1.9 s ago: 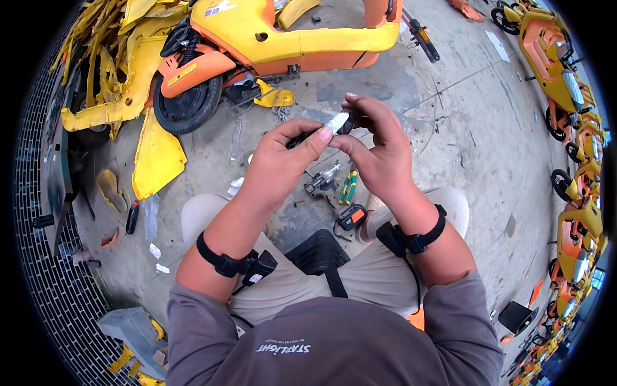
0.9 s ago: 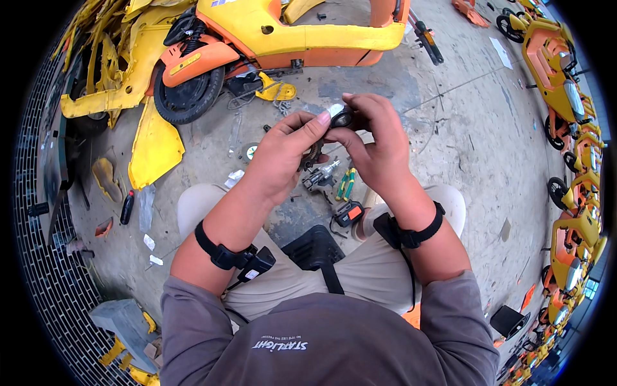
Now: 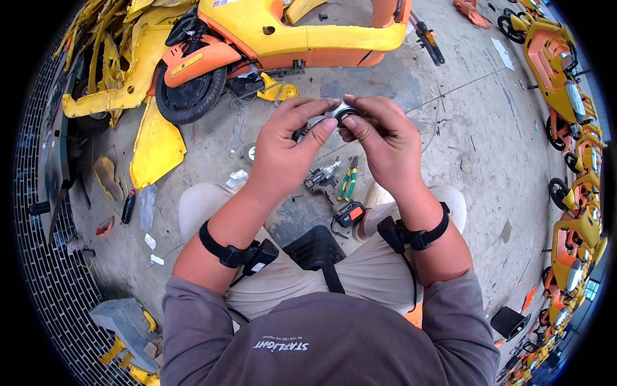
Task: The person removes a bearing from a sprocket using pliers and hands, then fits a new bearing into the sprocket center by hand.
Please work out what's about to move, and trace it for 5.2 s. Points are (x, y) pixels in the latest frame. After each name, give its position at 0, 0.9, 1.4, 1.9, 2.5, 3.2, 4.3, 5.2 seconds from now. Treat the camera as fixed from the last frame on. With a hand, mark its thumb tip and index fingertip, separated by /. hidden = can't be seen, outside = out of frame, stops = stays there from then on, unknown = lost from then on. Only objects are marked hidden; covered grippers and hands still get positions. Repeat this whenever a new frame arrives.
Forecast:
black toothed sprocket: (302, 132) (310, 140) (309, 141) (310, 143) (307, 138) hidden hidden (297, 136)
metal bearing wrapped in white tape: (344, 116) (344, 131) (343, 138) (342, 138) (335, 128) stops
left hand: (332, 124)/(333, 106) (330, 145)/(335, 119) (333, 151)/(335, 123) (331, 151)/(338, 123) (324, 144)/(333, 112) (323, 144)/(339, 113) (321, 136)/(328, 114) (323, 133)/(322, 113)
right hand: (348, 122)/(347, 102) (351, 129)/(340, 115) (348, 136)/(337, 115) (346, 131)/(340, 117) (338, 140)/(337, 109) (338, 140)/(331, 114) (332, 143)/(335, 106) (334, 143)/(337, 111)

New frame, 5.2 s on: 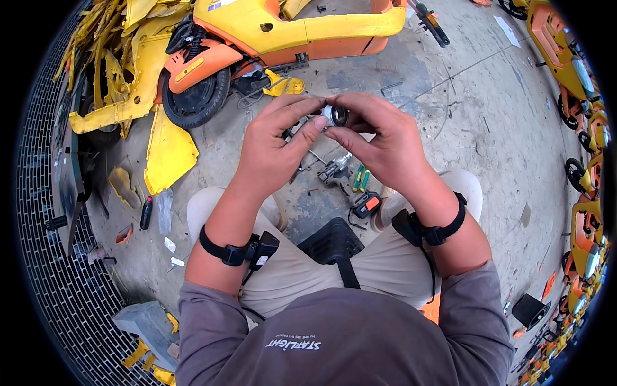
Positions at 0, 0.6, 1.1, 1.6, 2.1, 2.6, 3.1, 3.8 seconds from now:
black toothed sprocket: (297, 129) (304, 128) (307, 129) (305, 128) (309, 116) (310, 112) (307, 109) (291, 141)
metal bearing wrapped in white tape: (335, 115) (320, 128) (321, 130) (334, 108) (335, 102) (343, 102) (344, 104) (317, 136)
left hand: (323, 124)/(321, 104) (285, 104)/(312, 82) (291, 101)/(319, 79) (282, 93)/(301, 89) (285, 106)/(298, 95) (281, 104)/(298, 92) (272, 97)/(286, 83) (257, 94)/(300, 78)
right hand: (336, 133)/(335, 100) (327, 146)/(325, 112) (327, 148)/(327, 117) (333, 123)/(334, 102) (341, 100)/(331, 97) (350, 103)/(341, 90) (348, 109)/(341, 90) (320, 162)/(322, 121)

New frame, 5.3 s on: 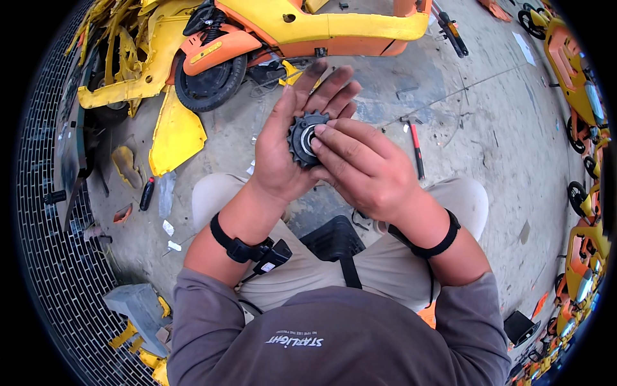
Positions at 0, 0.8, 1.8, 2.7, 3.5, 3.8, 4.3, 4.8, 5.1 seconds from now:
black toothed sprocket: (311, 140) (326, 131) (343, 113) (344, 116) (343, 120) (343, 123) (340, 106) (347, 107) (346, 107)
metal bearing wrapped in white tape: (313, 140) (326, 132) (345, 115) (345, 117) (343, 122) (343, 124) (340, 107) (347, 107) (347, 107)
left hand: (286, 85)/(324, 61) (303, 88)/(334, 59) (335, 115)/(337, 95) (333, 118)/(329, 102) (328, 122)/(325, 104) (328, 125)/(329, 109) (330, 108)/(331, 101) (336, 113)/(335, 102) (336, 116)/(333, 102)
right hand: (334, 171)/(325, 146) (338, 131)/(334, 127) (362, 113)/(358, 117) (360, 115)/(356, 117) (361, 115)/(353, 120) (360, 115)/(353, 124) (340, 132)/(357, 84) (345, 141)/(357, 76) (349, 134)/(355, 69)

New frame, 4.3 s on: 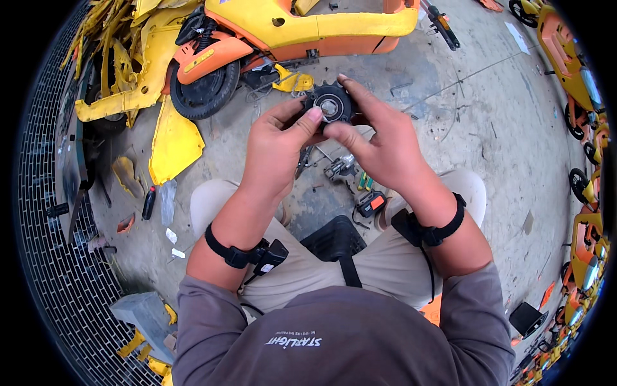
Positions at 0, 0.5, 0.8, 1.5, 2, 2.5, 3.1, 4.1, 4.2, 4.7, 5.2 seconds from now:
left hand: (319, 109)/(320, 102) (325, 113)/(324, 103) (324, 116)/(321, 103) (330, 112)/(323, 94) (328, 114)/(317, 93) (334, 115)/(314, 91) (332, 118)/(312, 91) (332, 120)/(319, 96) (329, 117)/(319, 97) (327, 117)/(320, 101) (319, 110)/(311, 103)
right hand: (330, 132)/(345, 84) (336, 141)/(344, 75) (339, 134)/(340, 69) (341, 133)/(341, 68) (335, 139)/(338, 77) (339, 140)/(345, 77) (346, 119)/(347, 88) (346, 115)/(347, 100) (345, 114)/(347, 102) (339, 115)/(341, 109) (342, 106)/(342, 104)

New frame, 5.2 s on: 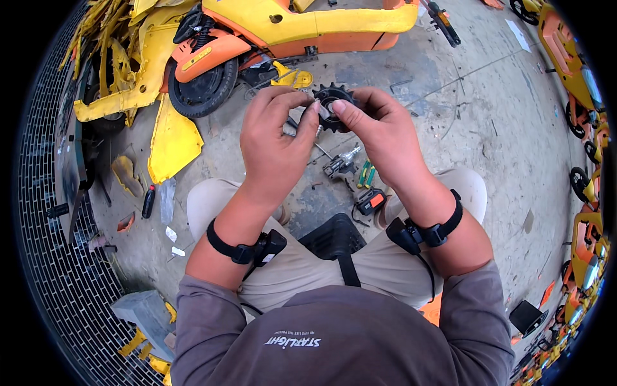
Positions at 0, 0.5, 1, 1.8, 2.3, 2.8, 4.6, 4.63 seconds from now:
metal bearing wrapped in white tape: (334, 108) (345, 100) (337, 104) (331, 108) (330, 109) (329, 107) (328, 118) (328, 118)
small white tape scrap: (321, 110) (282, 87) hidden hidden hidden hidden hidden hidden
left hand: (315, 108)/(307, 101) (274, 84)/(270, 80) (314, 98)/(315, 91) (318, 106)/(314, 96) (318, 107)/(312, 96) (314, 111)/(312, 97) (312, 119)/(314, 104) (311, 119)/(314, 104)
right hand: (339, 104)/(339, 101) (354, 93)/(347, 93) (348, 100)/(341, 97) (344, 109)/(339, 100) (343, 109)/(337, 101) (347, 106)/(344, 94) (348, 117)/(341, 104) (347, 117)/(340, 104)

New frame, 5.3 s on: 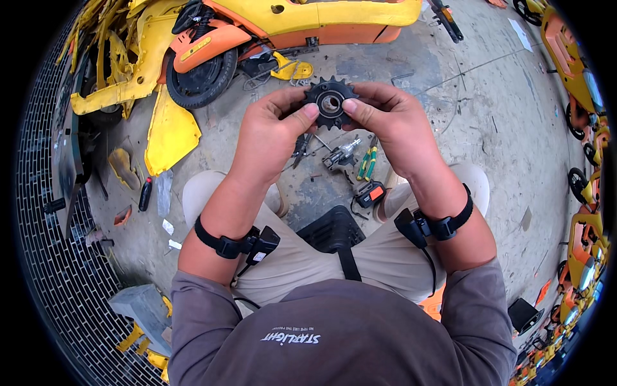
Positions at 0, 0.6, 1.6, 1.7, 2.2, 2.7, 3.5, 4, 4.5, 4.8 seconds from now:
black toothed sprocket: (331, 103) (332, 103) (344, 123) (343, 124) (344, 131) (342, 124) (334, 116) (332, 111) (344, 103) (348, 107)
metal bearing wrapped in white tape: (331, 103) (333, 103) (341, 109) (341, 111) (341, 117) (338, 111) (334, 117) (332, 111) (337, 107) (341, 105)
left hand: (314, 107)/(317, 94) (322, 105)/(318, 93) (308, 128)/(326, 108) (310, 130)/(326, 109) (306, 136)/(328, 115) (309, 128)/(320, 113) (315, 122)/(315, 104) (317, 115)/(321, 108) (335, 136)/(334, 101) (340, 143)/(345, 104)
right hand: (347, 103)/(343, 90) (347, 105)/(344, 90) (364, 119)/(356, 99) (364, 120)/(356, 101) (366, 127)/(353, 107) (359, 122)/(352, 98) (349, 116)/(343, 102) (350, 108)/(343, 96) (345, 128)/(336, 75) (336, 131)/(329, 74)

